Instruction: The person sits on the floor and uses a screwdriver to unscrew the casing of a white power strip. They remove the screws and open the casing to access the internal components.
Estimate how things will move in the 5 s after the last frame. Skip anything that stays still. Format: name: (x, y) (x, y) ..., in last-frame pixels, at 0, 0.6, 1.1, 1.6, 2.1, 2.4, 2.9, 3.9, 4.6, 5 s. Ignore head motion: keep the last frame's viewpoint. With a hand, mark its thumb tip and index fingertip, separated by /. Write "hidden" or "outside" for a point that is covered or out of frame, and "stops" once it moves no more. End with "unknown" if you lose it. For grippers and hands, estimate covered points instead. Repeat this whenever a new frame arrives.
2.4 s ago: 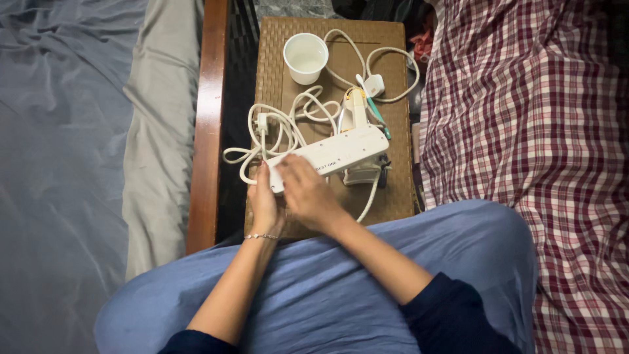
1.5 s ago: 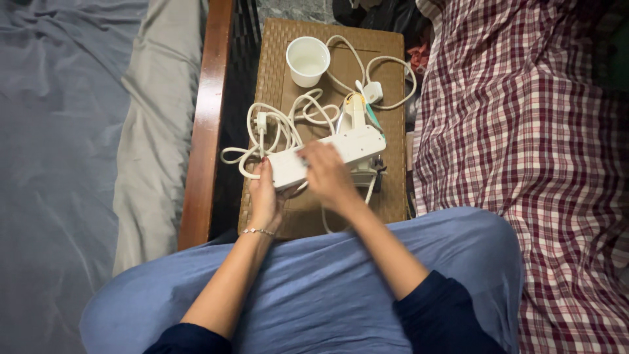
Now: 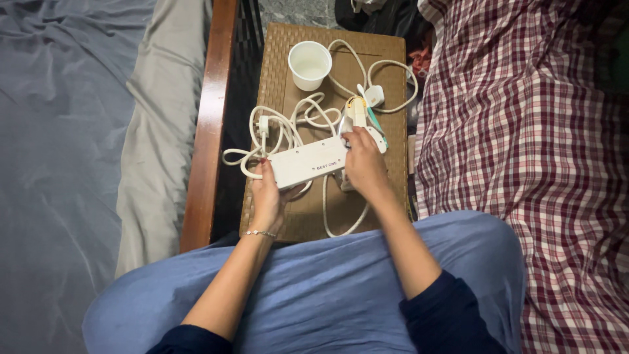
white power strip: (327, 157) (325, 154) (324, 151) (330, 153) (327, 147) (328, 147) (332, 150) (336, 149) (339, 156) (349, 158)
small patterned cloth: (348, 144) (330, 157) (295, 180) (298, 181) (305, 174) (324, 163) (310, 173) (314, 165) (319, 169) (330, 171)
left hand: (263, 160)/(280, 157) (266, 165)/(272, 156) (265, 163)/(271, 157) (275, 165)/(280, 160) (285, 169)/(279, 156) (288, 171)/(283, 156) (276, 168)/(284, 155) (284, 169)/(294, 166) (364, 265)/(367, 239) (388, 258)/(393, 228)
right hand: (352, 149)/(344, 135) (334, 174)/(323, 152) (301, 197)/(291, 172) (298, 199)/(288, 175) (311, 190)/(298, 166) (324, 180)/(315, 154) (311, 188)/(302, 168) (316, 175)/(306, 158) (319, 182)/(311, 169) (328, 182)/(320, 168)

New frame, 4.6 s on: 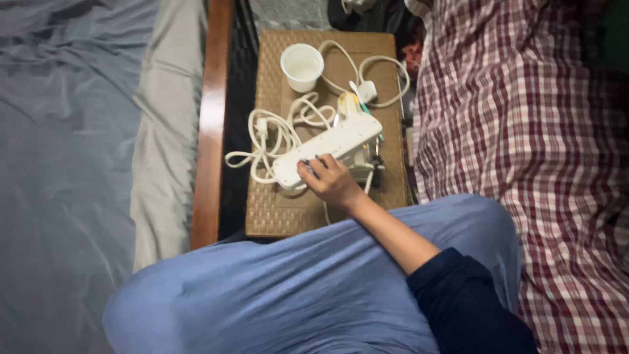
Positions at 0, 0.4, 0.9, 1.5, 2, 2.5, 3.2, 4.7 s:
white power strip: (327, 151) (337, 153) (322, 153) (316, 152) (309, 150) (314, 152) (310, 149) (306, 146)
small patterned cloth: (309, 165) (319, 167) (305, 167) (293, 175) (287, 171) (284, 169) (292, 158) (272, 163)
left hand: (346, 249)/(346, 223) (364, 239)/(366, 209) (364, 242)/(365, 208) (283, 203)/(265, 159) (282, 193)/(264, 161) (288, 199)/(271, 163) (288, 196)/(267, 160) (286, 194)/(266, 162)
right hand: (310, 178)/(301, 166) (319, 178)/(310, 164) (306, 179)/(297, 165) (294, 184)/(284, 170) (288, 184)/(278, 166) (287, 182)/(275, 166) (293, 173)/(284, 153) (282, 185)/(270, 169)

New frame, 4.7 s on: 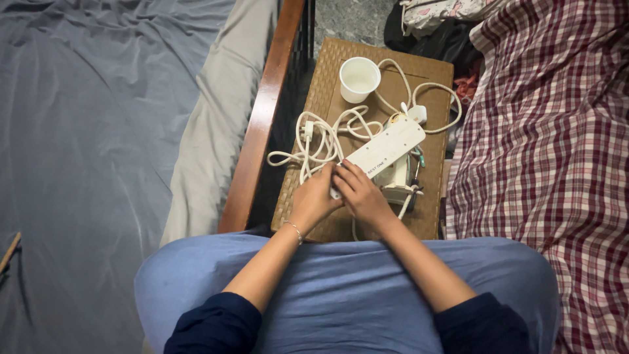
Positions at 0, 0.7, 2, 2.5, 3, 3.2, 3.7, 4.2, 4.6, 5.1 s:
small patterned cloth: (340, 167) hidden hidden (367, 168) (373, 162) (350, 176) (362, 169) (363, 168) (351, 172) (345, 174)
right hand: (345, 190)/(337, 172) (361, 178)/(355, 161) (354, 187)/(350, 176) (365, 181)/(363, 168) (371, 175)/(366, 162) (355, 192)/(345, 178) (360, 183)/(356, 167) (363, 181)/(357, 164) (354, 187)/(348, 170) (346, 187)/(341, 173)

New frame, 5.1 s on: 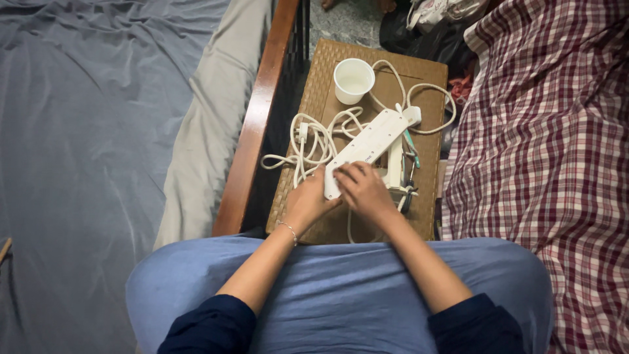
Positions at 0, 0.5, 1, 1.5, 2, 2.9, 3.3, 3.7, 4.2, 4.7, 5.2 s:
small patterned cloth: (340, 174) (334, 179) (336, 179) (336, 180) (340, 181) (366, 163) (357, 168) (337, 178) (337, 178) (335, 180) (341, 182)
left hand: (338, 201)/(322, 168) (339, 200)/(322, 173) (341, 200)/(322, 174) (342, 201)/(323, 176) stops
right hand: (341, 187)/(336, 173) (342, 194)/(332, 179) (343, 197)/(334, 181) (342, 199)/(333, 181) (346, 201)/(339, 182) (368, 179)/(362, 162) (360, 185)/(351, 168) (350, 198)/(337, 182) (343, 202)/(333, 183) (341, 205)/(331, 186) (346, 199)/(336, 181)

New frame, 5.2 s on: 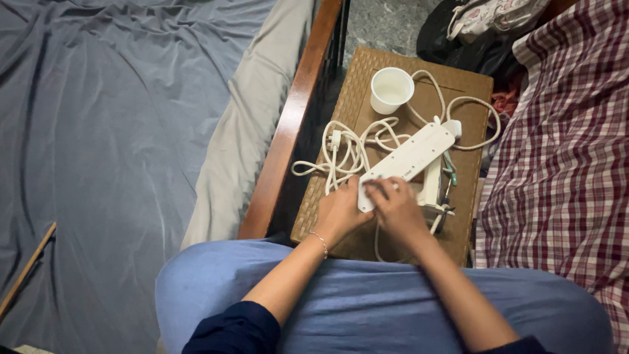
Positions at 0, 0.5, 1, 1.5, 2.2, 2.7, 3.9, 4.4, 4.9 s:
small patterned cloth: (374, 187) (397, 175) (403, 172) (399, 174) (408, 168) (405, 164) (424, 157) stops
left hand: (373, 212)/(356, 184) (373, 209)/(354, 181) (372, 205)/(350, 173) (375, 207)/(354, 183) (372, 213)/(355, 183) (372, 214)/(356, 181) (364, 216)/(364, 167) (362, 211)/(366, 167) (360, 211)/(363, 166)
right hand: (377, 206)/(368, 185) (397, 191)/(390, 173) (403, 189)/(396, 169) (403, 188)/(393, 170) (414, 184)/(406, 160) (411, 188)/(396, 164) (431, 175)/(427, 146) (429, 177)/(421, 147) (429, 176)/(423, 151)

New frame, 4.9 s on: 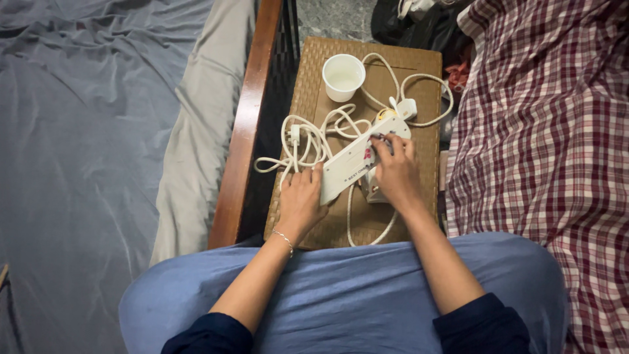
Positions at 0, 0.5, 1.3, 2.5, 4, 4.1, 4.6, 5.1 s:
white power strip: (364, 160) (364, 163) (355, 161) (363, 173) stops
small patterned cloth: (374, 148) (372, 156) (355, 166) (390, 149) (375, 153) (374, 153) (369, 154) (387, 152)
left hand: (322, 206)/(319, 163) (328, 207)/(317, 164) (333, 203)/(314, 169) (331, 213)/(319, 178) (333, 214)/(322, 176) stops
right hand: (382, 164)/(373, 141) (376, 165)/(375, 148) (359, 179)/(356, 164) (364, 168)/(365, 150) (367, 176)/(355, 155) (384, 162)/(375, 143) (363, 177)/(351, 158) (373, 174)/(362, 150)

